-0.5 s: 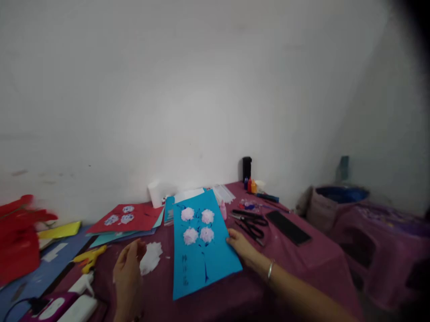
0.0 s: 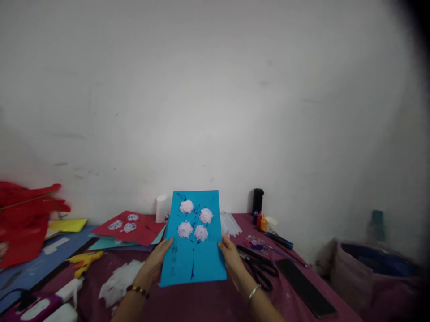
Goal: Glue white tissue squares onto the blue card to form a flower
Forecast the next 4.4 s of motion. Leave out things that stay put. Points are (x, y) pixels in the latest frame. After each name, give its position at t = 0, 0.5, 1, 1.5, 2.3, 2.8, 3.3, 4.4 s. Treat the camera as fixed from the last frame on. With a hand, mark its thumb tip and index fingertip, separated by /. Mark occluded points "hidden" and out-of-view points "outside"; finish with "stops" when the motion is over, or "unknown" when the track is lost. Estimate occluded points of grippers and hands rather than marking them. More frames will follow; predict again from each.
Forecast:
blue card with tissue flowers: (193, 250) (188, 235) (190, 233) (184, 239) (184, 240) stops

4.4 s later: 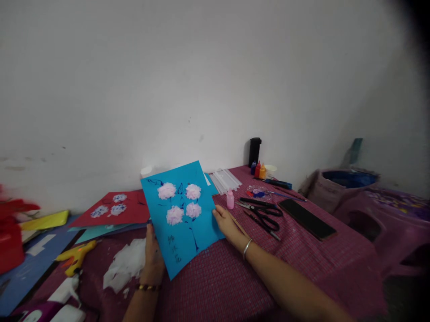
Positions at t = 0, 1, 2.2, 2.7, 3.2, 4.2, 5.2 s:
blue card with tissue flowers: (183, 214) (182, 214) (187, 208) stops
left hand: (152, 225)/(164, 214) (154, 225)/(164, 214) (159, 223)/(170, 213) (161, 223)/(172, 214) (163, 223)/(175, 214) stops

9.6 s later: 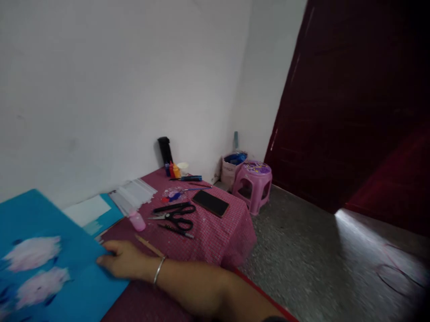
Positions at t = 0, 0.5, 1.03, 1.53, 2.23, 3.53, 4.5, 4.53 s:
blue card with tissue flowers: (47, 273) (60, 286) (78, 259) (74, 266) (91, 251) (87, 260) (89, 263) (87, 264)
right hand: (97, 264)/(96, 265) (96, 262)/(95, 263) (101, 260)/(104, 254) (97, 273)/(92, 266) (104, 255)/(105, 247) (102, 261)/(102, 252) (105, 263)/(104, 255) (105, 264)/(103, 255)

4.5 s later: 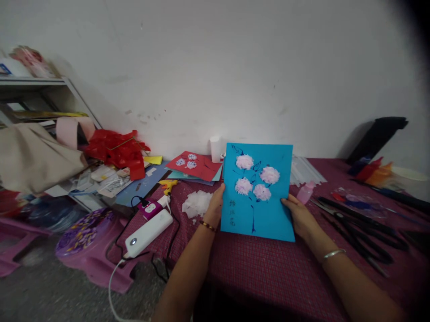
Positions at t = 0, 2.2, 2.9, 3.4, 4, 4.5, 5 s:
blue card with tissue flowers: (257, 190) (191, 162) stops
translucent hot glue stick: hidden (263, 195) (263, 195) (284, 194) (292, 190) (287, 196) (290, 196)
left hand: (226, 183)/(234, 187) (226, 177)/(225, 178) (235, 195)/(236, 198) (260, 225)/(260, 218) (194, 208)/(193, 211) (170, 185)/(162, 191) (178, 179)/(170, 185)
right hand: (280, 200)/(277, 194) (270, 209)/(265, 209) (265, 213)/(260, 213) (271, 199)/(268, 202) (281, 196)/(277, 202) (277, 198)/(273, 206) (281, 196)/(275, 203)

